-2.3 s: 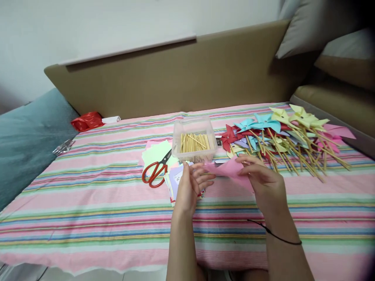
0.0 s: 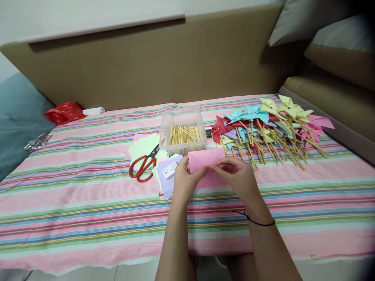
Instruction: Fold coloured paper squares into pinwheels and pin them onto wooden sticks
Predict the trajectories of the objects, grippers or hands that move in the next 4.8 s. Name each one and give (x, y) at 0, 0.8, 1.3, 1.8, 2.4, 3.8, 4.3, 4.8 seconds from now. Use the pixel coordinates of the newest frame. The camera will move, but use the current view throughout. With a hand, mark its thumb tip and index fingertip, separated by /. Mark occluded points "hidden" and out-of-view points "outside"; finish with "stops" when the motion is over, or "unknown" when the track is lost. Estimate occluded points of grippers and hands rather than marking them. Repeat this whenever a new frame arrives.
pink paper square for a pinwheel: (208, 166) (207, 165) (206, 164) (208, 176) (212, 181) (211, 187) stops
left hand: (211, 165)/(202, 157) (209, 164)/(199, 156) (208, 164)/(196, 158) (195, 157)/(189, 154) (207, 171)/(196, 156) (211, 178)/(201, 166) stops
right hand: (211, 167)/(216, 169) (211, 164)/(225, 148) (211, 165)/(225, 148) (212, 172)/(220, 151) (210, 174)/(217, 153) (210, 179)/(213, 157) stops

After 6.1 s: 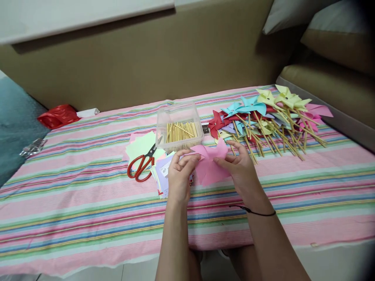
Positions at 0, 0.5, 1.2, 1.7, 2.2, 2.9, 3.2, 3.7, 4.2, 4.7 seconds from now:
pink paper square for a pinwheel: (210, 162) (210, 161) (210, 162) (210, 162) (208, 163) (207, 162) (209, 164) (197, 160) (191, 156) (195, 155)
left hand: (196, 156)/(189, 152) (207, 160)/(189, 153) (210, 161)/(195, 156) (210, 160)/(195, 156) (210, 160)/(194, 155) (207, 160)/(188, 158) (209, 163)/(192, 157) (195, 158)/(180, 154) (187, 155)/(176, 153) (194, 158)/(175, 156)
right hand: (214, 158)/(227, 142) (212, 160)/(226, 141) (210, 161)/(224, 142) (210, 161)/(223, 142) (212, 161)/(222, 142) (209, 162)/(223, 141) (210, 162)/(223, 141) (221, 149)/(222, 140) (202, 172)/(199, 165) (199, 161)/(203, 160)

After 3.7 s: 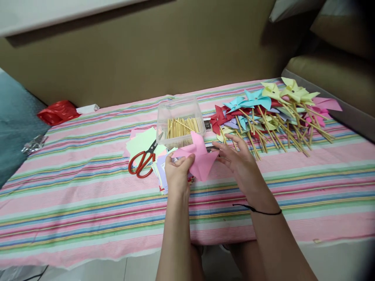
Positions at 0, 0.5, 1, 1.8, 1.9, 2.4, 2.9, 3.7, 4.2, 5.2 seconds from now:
pink paper square for a pinwheel: (197, 156) (191, 152) (196, 150) (201, 150) (201, 150) (202, 150) (207, 150) (211, 161) (186, 154) (181, 156)
left hand: (196, 154)/(180, 150) (187, 150)/(176, 149) (195, 154)/(176, 152) (202, 153)/(183, 151) (202, 153)/(184, 151) (201, 152)/(184, 153) (205, 153)/(184, 151) (210, 162)/(191, 151) (182, 154)/(163, 149) (176, 156)/(159, 151)
right hand: (223, 144)/(224, 135) (203, 168)/(200, 161) (200, 157)/(204, 156) (204, 154)/(208, 154) (204, 154)/(208, 154) (204, 153)/(223, 144) (209, 151)/(225, 139) (211, 163)/(222, 140) (225, 146)/(224, 148) (213, 154)/(210, 156)

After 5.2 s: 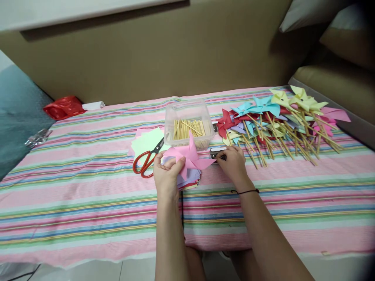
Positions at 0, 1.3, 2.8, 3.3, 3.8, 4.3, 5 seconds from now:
pink paper square for a pinwheel: (189, 157) (198, 157) (204, 157) (203, 156) (202, 156) (203, 156) (208, 159)
left hand: (185, 157)/(167, 151) (196, 157)/(176, 148) (204, 159)/(182, 152) (206, 160)/(184, 150) (207, 160)/(184, 150) (207, 160)/(184, 150) (210, 163)/(187, 150)
right hand: (219, 157)/(216, 160) (224, 165)/(220, 168) (210, 161)/(210, 161) stops

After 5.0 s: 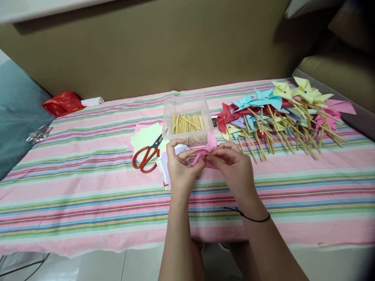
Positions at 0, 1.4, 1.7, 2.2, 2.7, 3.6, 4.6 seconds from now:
pink paper square for a pinwheel: (205, 153) (210, 151) (211, 151) (178, 152) (168, 157) (174, 153) (179, 161)
wooden stick: hidden hidden hidden hidden hidden (200, 118) (203, 159)
left hand: (207, 157)/(185, 145) (204, 153)/(186, 142) (213, 158)/(191, 141) (175, 153)/(159, 146) (161, 155)/(151, 150) (168, 153)/(158, 146) (185, 156)/(171, 135)
right hand: (207, 156)/(208, 156) (212, 154)/(225, 132) (211, 157)/(224, 137) (219, 147)/(227, 134) (179, 122)/(180, 122) (194, 127)/(200, 120) (212, 163)/(207, 166)

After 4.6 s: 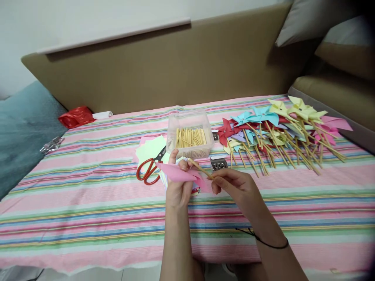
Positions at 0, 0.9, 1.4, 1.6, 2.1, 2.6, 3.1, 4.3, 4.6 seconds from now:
pink paper square for a pinwheel: (183, 175) (183, 180) (181, 180) (182, 179) (179, 182) (176, 186) (175, 187) (191, 159) (192, 158)
wooden stick: (206, 173) (204, 178) (204, 178) (203, 179) (201, 181) (200, 185) (200, 186) (209, 169) (208, 168)
left hand: (189, 171)/(176, 150) (183, 174)/(175, 153) (182, 173)/(173, 154) (182, 174)/(172, 155) (180, 175)/(169, 152) (174, 169)/(170, 155) (169, 169)/(171, 157) (188, 159)/(174, 156) (191, 161)/(174, 156)
right hand: (214, 178)/(210, 181) (213, 180)/(210, 183) (211, 182)/(209, 183) (210, 183)/(207, 182) (209, 186)/(205, 185) (209, 186)/(204, 186) (208, 188)/(203, 187) (214, 175)/(214, 172) (214, 174)/(213, 172)

